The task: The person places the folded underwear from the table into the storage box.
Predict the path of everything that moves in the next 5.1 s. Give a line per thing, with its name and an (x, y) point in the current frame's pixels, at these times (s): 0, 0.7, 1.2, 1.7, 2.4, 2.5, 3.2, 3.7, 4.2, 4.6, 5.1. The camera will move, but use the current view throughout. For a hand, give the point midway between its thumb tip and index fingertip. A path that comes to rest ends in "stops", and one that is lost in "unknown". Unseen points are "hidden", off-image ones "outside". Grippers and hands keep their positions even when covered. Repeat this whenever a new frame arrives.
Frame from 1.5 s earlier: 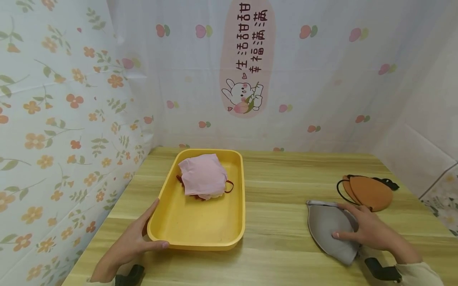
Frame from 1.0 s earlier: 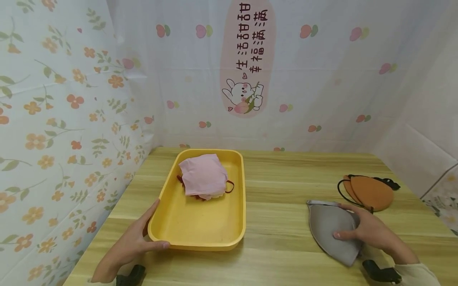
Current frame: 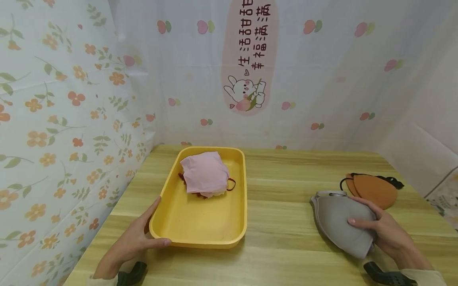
folded gray bra: (345, 224) (336, 213) (321, 208) (306, 203) (285, 200) (282, 199) (247, 203) (225, 210) (215, 212) (205, 216) (200, 217)
right hand: (351, 207) (346, 198) (333, 193) (316, 187) (297, 183) (293, 182) (255, 187) (231, 193) (219, 196) (215, 200) (220, 204)

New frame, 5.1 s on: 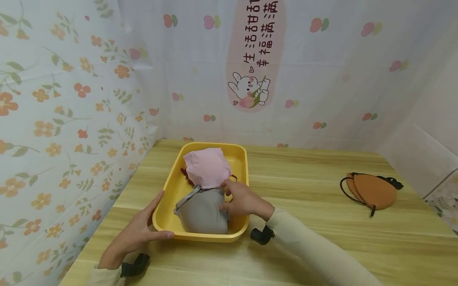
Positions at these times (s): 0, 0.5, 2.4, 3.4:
right hand: (222, 200) (253, 175) (400, 185) unknown

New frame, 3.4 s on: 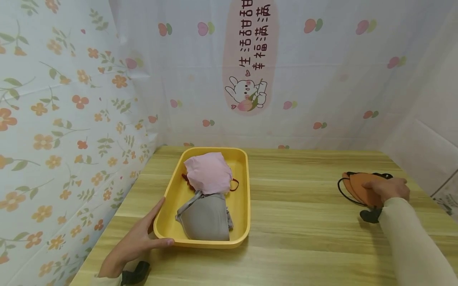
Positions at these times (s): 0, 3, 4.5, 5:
orange bra with black straps: hidden (336, 170) (259, 176) (233, 189)

